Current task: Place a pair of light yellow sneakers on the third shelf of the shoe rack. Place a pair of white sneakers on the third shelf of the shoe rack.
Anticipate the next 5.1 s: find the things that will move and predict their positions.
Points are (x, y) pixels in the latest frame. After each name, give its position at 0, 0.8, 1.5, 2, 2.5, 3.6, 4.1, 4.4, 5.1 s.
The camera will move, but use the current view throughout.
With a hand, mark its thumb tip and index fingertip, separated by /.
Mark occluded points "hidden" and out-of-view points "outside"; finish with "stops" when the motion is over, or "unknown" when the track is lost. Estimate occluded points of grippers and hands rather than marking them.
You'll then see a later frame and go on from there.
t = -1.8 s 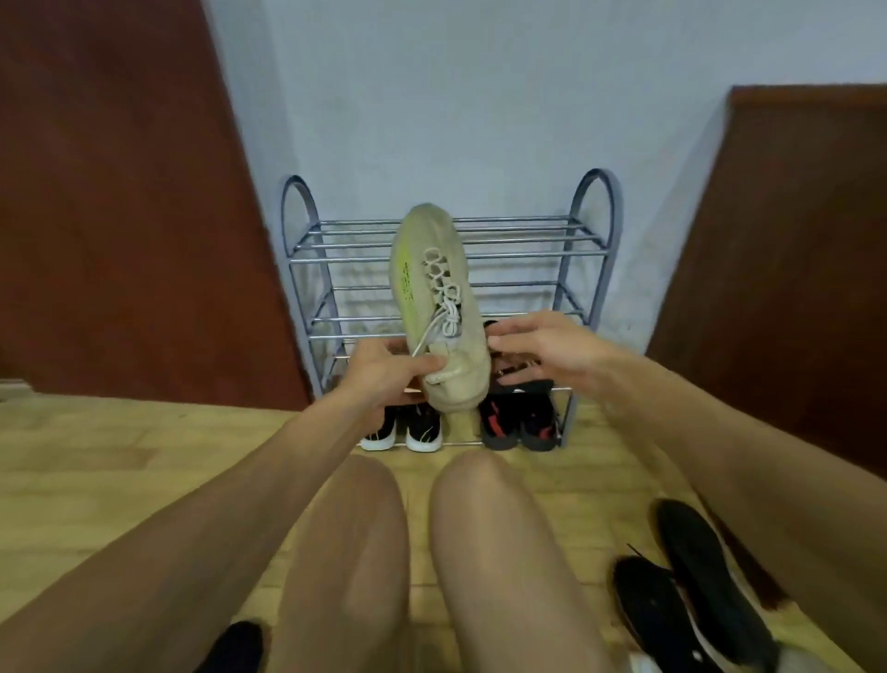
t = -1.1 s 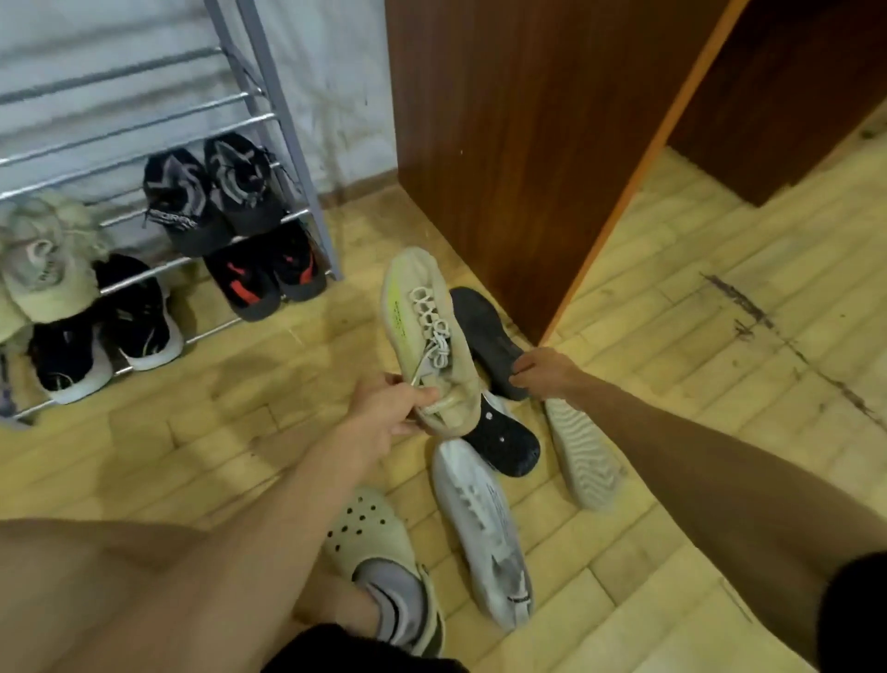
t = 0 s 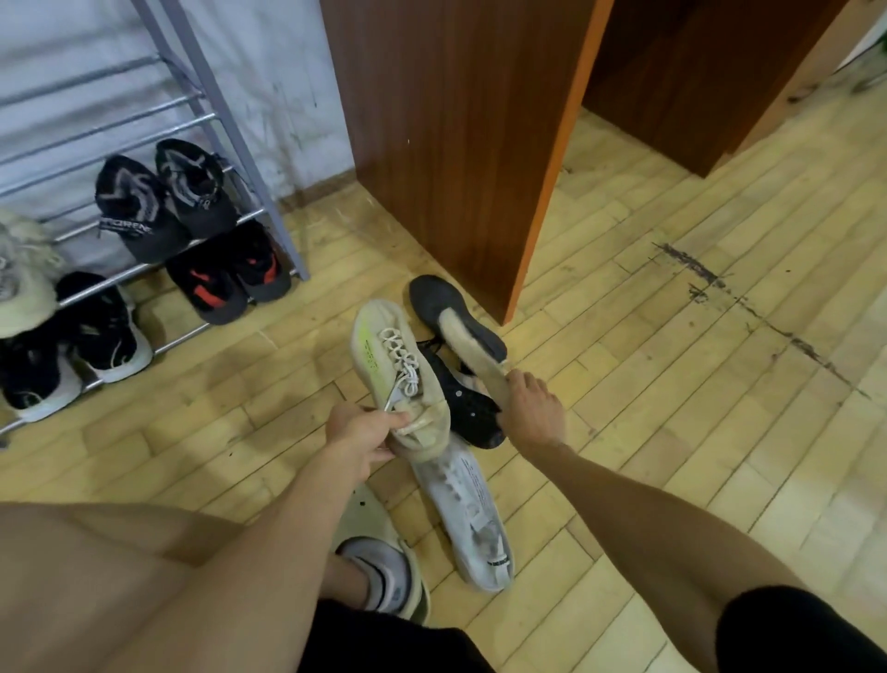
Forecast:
light yellow sneaker: (401, 379) (382, 395) (328, 337) (26, 182) (17, 115) (50, 121) stops
light yellow sneaker: (475, 358) (449, 390) (396, 331) (111, 127) (82, 67) (133, 99) stops
white sneaker: (466, 515) (466, 515) (466, 515) (466, 515) (466, 515) (466, 515) (466, 515) (457, 503) (363, 377)
left hand: (414, 417)/(398, 415) (390, 429)/(376, 428) (340, 382)/(337, 378) (34, 235)/(17, 236) (9, 132)/outside (282, 263)/(277, 281) (428, 418)/(418, 417) (412, 427)/(402, 422) (365, 388)/(343, 382)
right hand: (506, 411)/(510, 377) (485, 435)/(495, 405) (429, 353)/(444, 329) (181, 185)/(215, 168) (104, 95)/(143, 92) (370, 263)/(369, 269) (479, 464)/(494, 465) (479, 560)/(493, 520) (414, 424)/(411, 403)

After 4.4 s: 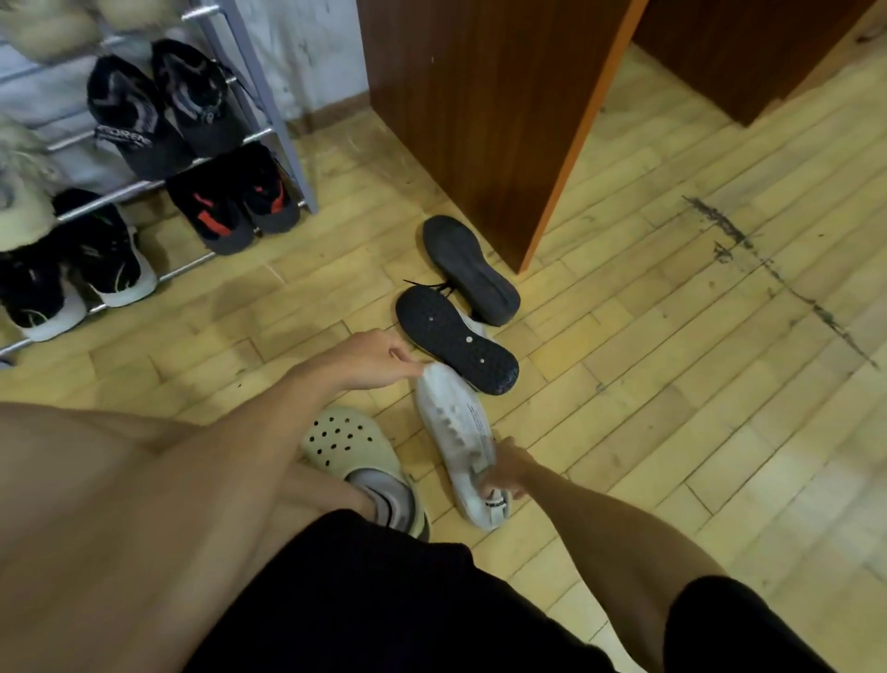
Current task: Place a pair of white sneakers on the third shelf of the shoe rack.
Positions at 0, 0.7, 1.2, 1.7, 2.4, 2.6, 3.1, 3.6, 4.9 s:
white sneaker: (463, 444) (382, 309) outside outside outside outside outside outside outside
left hand: (426, 367)/(415, 362) (382, 323)/(358, 316) outside outside outside outside outside outside outside
right hand: (481, 497)/(495, 462) (429, 363)/(426, 342) outside outside outside outside/(24, 601) outside/(45, 608) outside/(39, 624) outside

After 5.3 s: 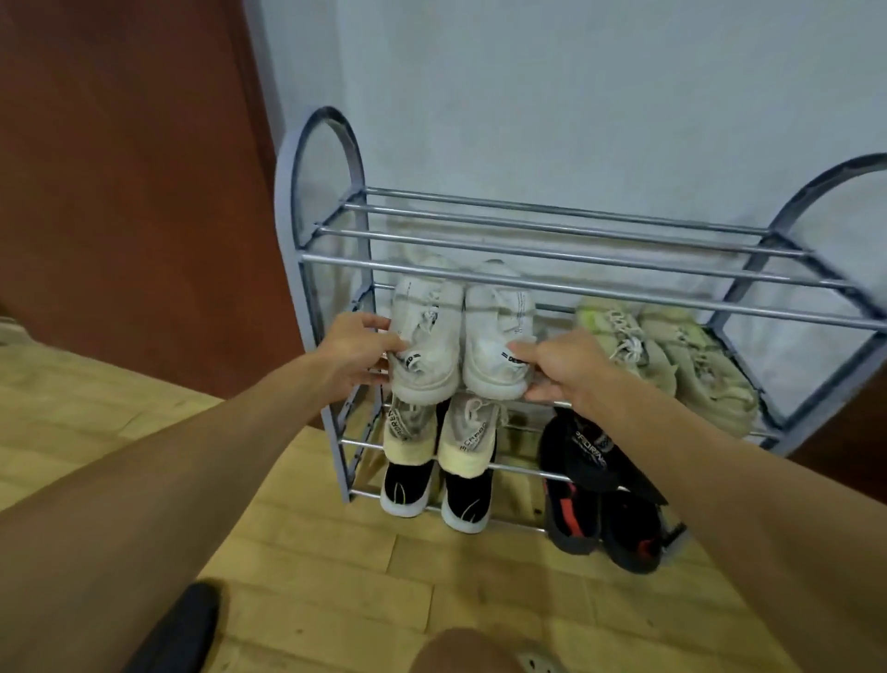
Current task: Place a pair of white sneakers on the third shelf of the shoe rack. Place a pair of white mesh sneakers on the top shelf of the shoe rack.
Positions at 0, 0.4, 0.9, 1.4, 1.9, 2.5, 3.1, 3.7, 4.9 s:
white mesh sneaker with black sole: outside outside outside outside outside outside outside outside (593, 379)
left hand: (410, 347)/(401, 327) (408, 319)/(401, 328) (314, 474)/(316, 480) outside outside outside outside outside outside
right hand: (502, 351)/(515, 354) (497, 344)/(506, 364) (414, 483)/(427, 471) outside outside outside outside outside outside

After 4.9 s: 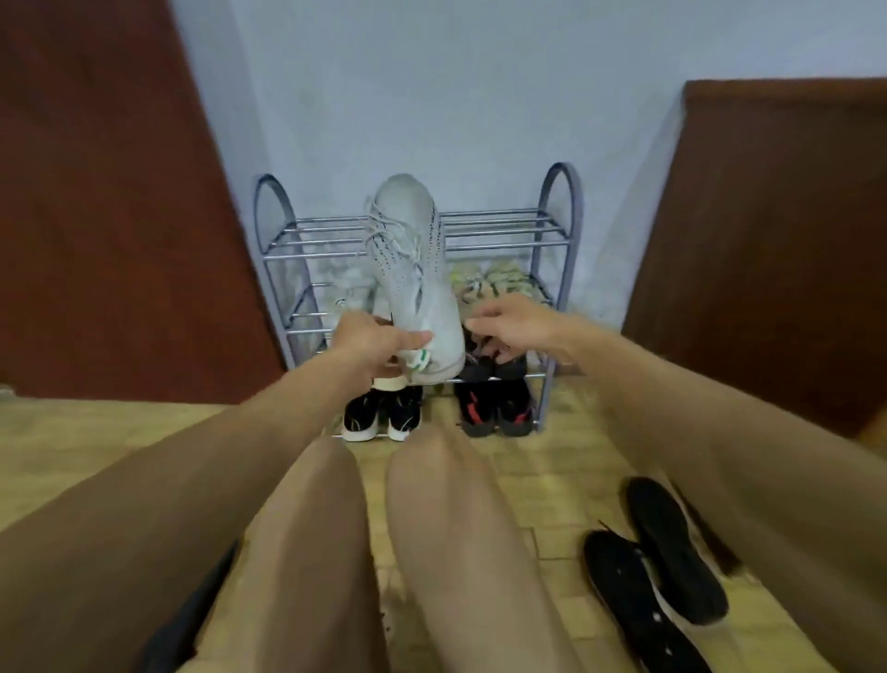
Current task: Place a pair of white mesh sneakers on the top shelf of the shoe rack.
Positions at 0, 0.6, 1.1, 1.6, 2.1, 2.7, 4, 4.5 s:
white mesh sneaker with black sole: (416, 278) (575, 471) (557, 547) (525, 543) (528, 548) (551, 515) (468, 213) (471, 221)
white mesh sneaker with black sole: (639, 605) (639, 605) (635, 609) (601, 597) (601, 614) (612, 578) (529, 198) (521, 208)
left hand: (437, 339)/(410, 334) (614, 503)/(594, 501) (580, 564)/(559, 564) (552, 568)/(534, 559) (551, 567)/(532, 564) (565, 542)/(558, 543) (477, 212)/(466, 215) (470, 205)/(462, 214)
right hand: (465, 319)/(460, 329) (683, 559)/(691, 572) (640, 650)/(662, 651) (612, 669)/(610, 634) outside/(643, 637) (617, 620)/(630, 618) (535, 213)/(550, 212) (541, 214)/(544, 225)

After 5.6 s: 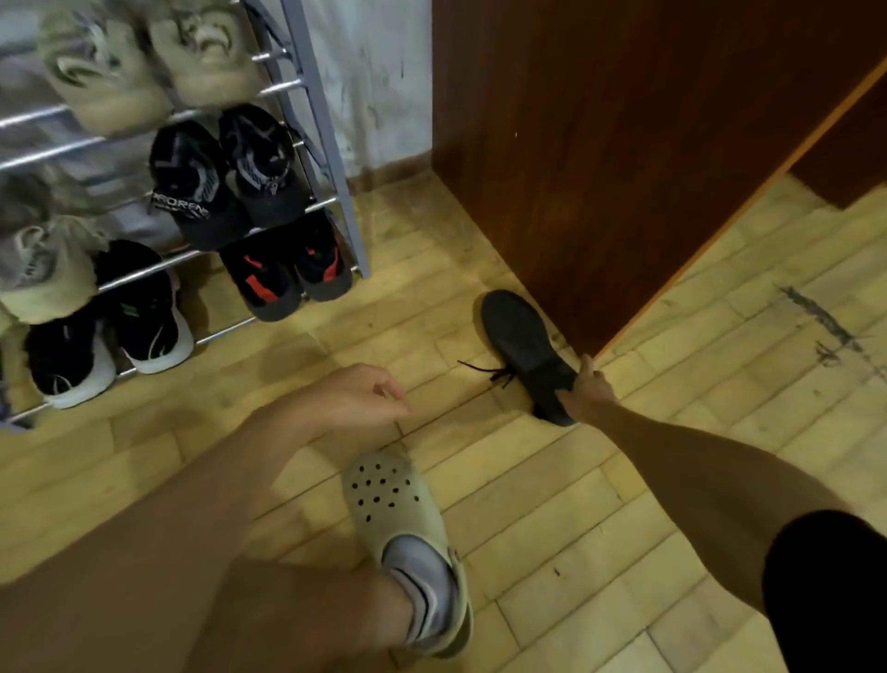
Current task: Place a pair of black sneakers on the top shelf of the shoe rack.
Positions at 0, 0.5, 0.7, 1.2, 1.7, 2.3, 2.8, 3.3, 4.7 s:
black sneaker with orange marks: (529, 355) (494, 372) (449, 385) (437, 396) (296, 310) hidden outside outside outside
left hand: (420, 406)/(413, 398) (421, 459)/(410, 439) (426, 448)/(416, 428) (397, 427)/(392, 409) (320, 366)/(304, 396) unknown
right hand: (557, 390)/(584, 356) (498, 435)/(516, 387) (485, 449)/(468, 416) (455, 453)/(466, 441) (345, 394)/(358, 373) unknown

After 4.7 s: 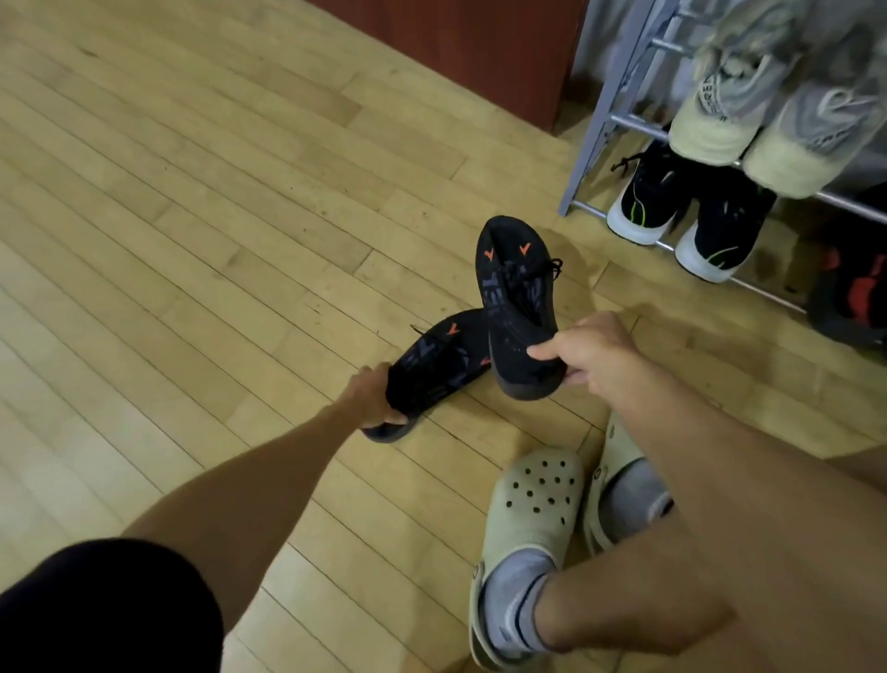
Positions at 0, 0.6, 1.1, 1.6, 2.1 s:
black sneaker with orange marks: (520, 307) (500, 277) outside hidden outside
black sneaker with orange marks: (431, 372) (432, 370) outside hidden outside
left hand: (408, 421)/(391, 375) (403, 427)/(391, 416) (369, 106)/(365, 123) unknown
right hand: (524, 356)/(549, 343) (517, 326)/(549, 302) outside unknown

